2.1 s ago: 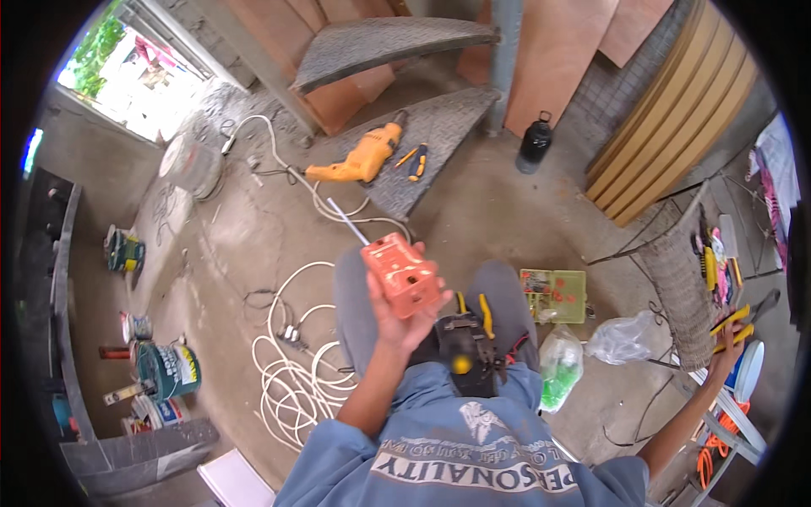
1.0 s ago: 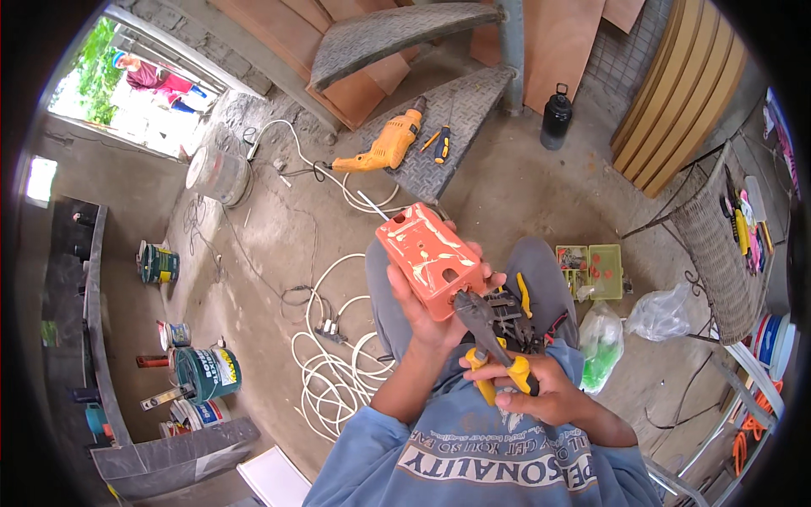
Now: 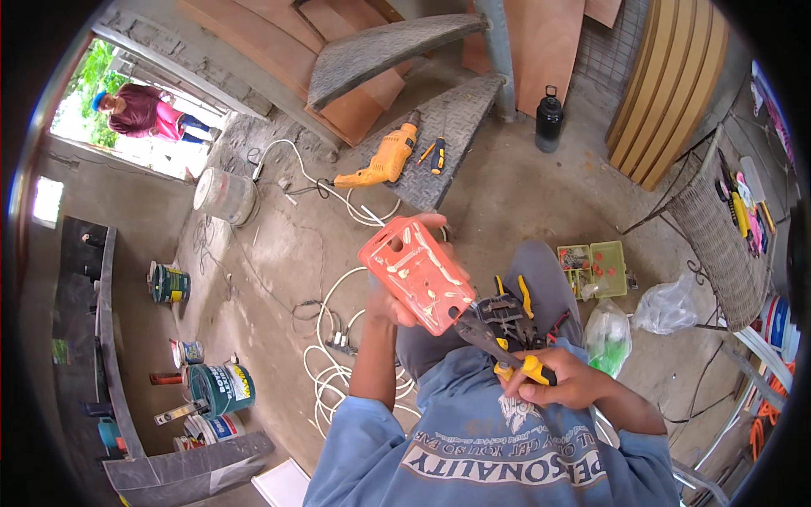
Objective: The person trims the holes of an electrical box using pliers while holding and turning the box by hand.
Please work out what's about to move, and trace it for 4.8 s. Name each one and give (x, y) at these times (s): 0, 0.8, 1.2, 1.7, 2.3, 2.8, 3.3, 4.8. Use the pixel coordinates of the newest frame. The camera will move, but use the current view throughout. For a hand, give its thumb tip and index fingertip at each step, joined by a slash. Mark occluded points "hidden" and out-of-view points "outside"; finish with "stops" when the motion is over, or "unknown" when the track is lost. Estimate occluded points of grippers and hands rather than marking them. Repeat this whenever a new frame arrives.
orange electrical box: (417, 275) (412, 273) (415, 276) (410, 285) (409, 299) (404, 318) (416, 318) (370, 281)
yellow-handled cutting pliers: (499, 350) (476, 355) (480, 357) (481, 368) (476, 379) (479, 387) (478, 386) (468, 338)
left hand: (407, 321)/(436, 211) (354, 293)/(428, 229) (355, 301)/(431, 232) (351, 320)/(428, 238) (360, 342)/(432, 259) (369, 364)/(426, 268) (381, 363)/(438, 275) (328, 320)/(375, 236)
right hand: (522, 395)/(511, 392) (496, 406)/(470, 375) (499, 405)/(468, 390) (498, 412)/(469, 398) (489, 419)/(468, 411) (486, 419)/(472, 413) (482, 420)/(467, 408) (503, 383)/(478, 347)

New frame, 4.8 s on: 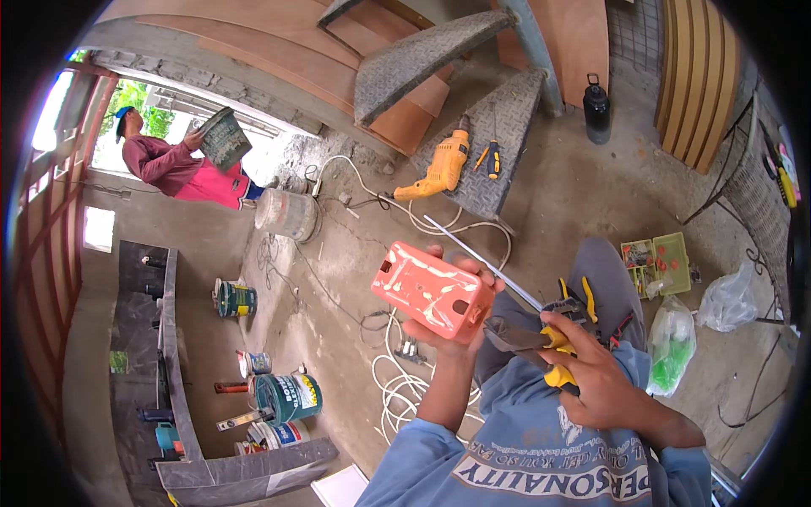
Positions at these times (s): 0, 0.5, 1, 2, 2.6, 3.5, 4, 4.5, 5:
orange electrical box: (432, 294) (437, 296) (441, 310) (544, 291) (561, 294) (541, 291) (509, 289) (546, 291) (532, 290)
yellow-handled cutting pliers: (532, 346) (521, 347) (529, 369) (680, 337) (674, 342) stops
yellow-handled combination pliers: (579, 302) (579, 302) (579, 302) (579, 302) (579, 302) (579, 302) (579, 302) (591, 320) (646, 386)
left hand: (391, 334)/(435, 249) (397, 340)/(442, 251) (416, 355)/(444, 247) (507, 280)/(555, 270) (524, 297)/(565, 277) (510, 291)/(528, 264) (477, 291)/(518, 263) (537, 282)/(550, 276) (505, 282)/(543, 273)
right hand: (565, 391)/(541, 356) (553, 392)/(522, 354) (542, 401)/(537, 381) (673, 334)/(684, 329) (592, 318)/(602, 300) (587, 310)/(591, 293) (611, 341)/(601, 327) (594, 334)/(594, 325) (652, 399)/(658, 388)

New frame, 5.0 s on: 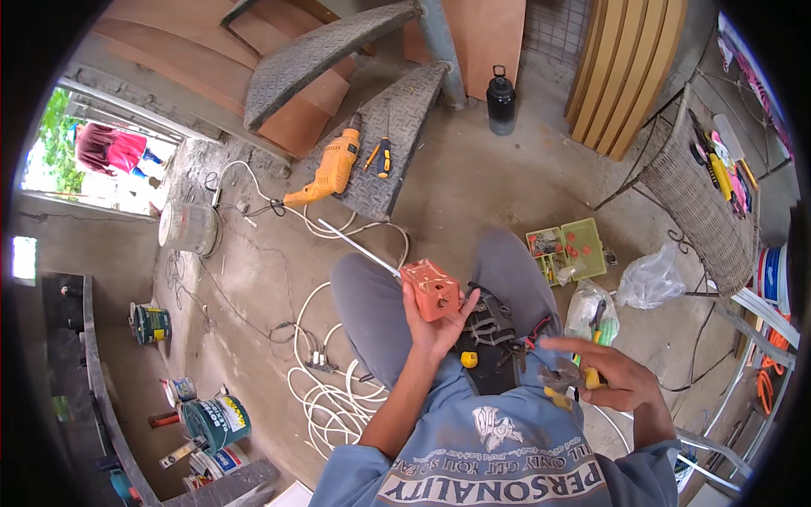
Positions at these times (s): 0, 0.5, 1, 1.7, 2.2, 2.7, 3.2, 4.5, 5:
orange electrical box: (431, 290) (403, 281) (394, 293) (398, 294) (234, 293) (342, 289) (356, 291) (354, 295) (398, 289)
yellow-handled combination pliers: (568, 384) (521, 366) (480, 376) (484, 369) (535, 383) (526, 333) (501, 329) (594, 328) (570, 344)
left hand: (400, 284)/(441, 271) (358, 300)/(415, 247) (346, 328)/(407, 244) (361, 342)/(415, 234) (207, 291)/(242, 246) (290, 303)/(336, 259) (305, 297)/(371, 259) (310, 312)/(371, 258) (353, 297)/(414, 261)
right hand: (578, 393)/(582, 382) (523, 418)/(514, 404) (495, 428)/(470, 398) (493, 421)/(477, 405) (548, 429)/(541, 423) (544, 383)/(524, 373) (504, 379)/(492, 351) (583, 350)/(590, 339) (579, 338)/(587, 338)

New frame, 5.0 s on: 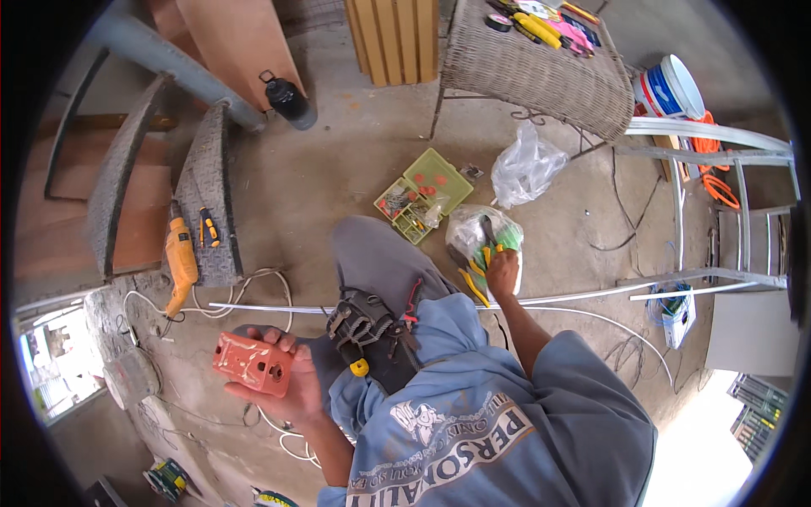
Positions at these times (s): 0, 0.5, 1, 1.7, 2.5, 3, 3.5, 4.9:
orange electrical box: (252, 364) (264, 364) (249, 362) (236, 384) (239, 395) (232, 403) (214, 408) (211, 427)
yellow-handled cutting pliers: (490, 242) (505, 242) (512, 250) (332, 415) (336, 424) (341, 425) (403, 341) (319, 415)
left hand: (227, 393)/(249, 332) (238, 383)/(258, 331) (226, 391)/(247, 329) (213, 417)/(232, 344) (223, 439)/(237, 349) (226, 453)/(228, 350) (217, 456)/(194, 364) (226, 473)/(186, 376)
right hand: (484, 263)/(492, 258) (502, 253)/(508, 249) (494, 261)/(498, 250) (393, 443)/(348, 426) (383, 451)/(357, 445) (382, 450)/(362, 443) (396, 370)/(394, 351) (386, 414)/(336, 411)

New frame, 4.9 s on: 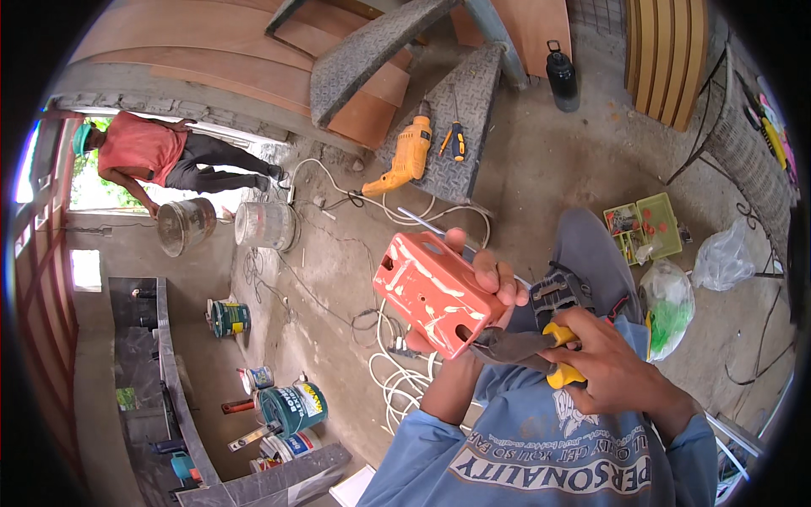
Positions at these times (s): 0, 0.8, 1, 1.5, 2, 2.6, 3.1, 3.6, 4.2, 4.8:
orange electrical box: (437, 294) (430, 311) (434, 308) (432, 302) (479, 315) (538, 268) (569, 279) (569, 285) (564, 305) (544, 290)
yellow-handled cutting pliers: (527, 350) (524, 358) (528, 356) (562, 337) (643, 318) (688, 302) (658, 300) (640, 293) (632, 302) (606, 271)
left hand: (398, 347)/(455, 231) (406, 368)/(428, 244) (408, 363)/(431, 235) (450, 358)/(416, 258) (485, 331)/(502, 260) (498, 251)/(552, 245) (533, 260)/(591, 262) (525, 275)/(586, 262) (529, 293)/(580, 286) (510, 277)/(560, 274)
right hand: (567, 385)/(539, 356) (556, 393)/(527, 362) (558, 390)/(532, 360) (557, 368)/(548, 330) (562, 362)/(549, 324) (675, 323)/(679, 319) (675, 307)/(671, 279) (674, 290)/(663, 256) (660, 297)/(652, 267) (629, 276)/(627, 249)

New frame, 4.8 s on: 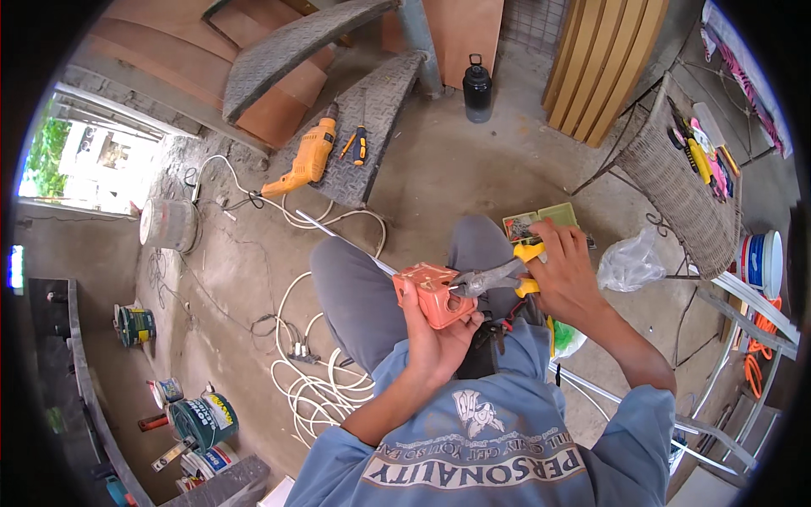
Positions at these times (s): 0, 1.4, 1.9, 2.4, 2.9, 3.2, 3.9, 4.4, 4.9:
orange electrical box: (435, 294) (367, 254) (350, 266) (343, 279) (344, 270) (342, 267) (346, 278) (355, 283) (355, 287)
yellow-handled cutting pliers: (501, 275) (526, 281) (458, 338) (432, 339) (455, 352) (454, 345) (430, 345) (431, 348) (431, 352)
left hand: (399, 282)/(451, 278) (332, 251)/(393, 221) (299, 279)/(377, 214) (289, 311)/(368, 218) (292, 282)/(369, 222) (297, 270)/(371, 224) (291, 298)/(378, 224) (301, 311)/(393, 224) (307, 315)/(390, 226)
right hand: (525, 279)/(523, 253) (532, 296)/(512, 275) (491, 363)/(478, 340) (486, 366)/(471, 337) (489, 406)/(442, 377) (478, 400)/(449, 363) (471, 392)/(452, 349) (477, 395)/(459, 349) (477, 386)/(459, 354)

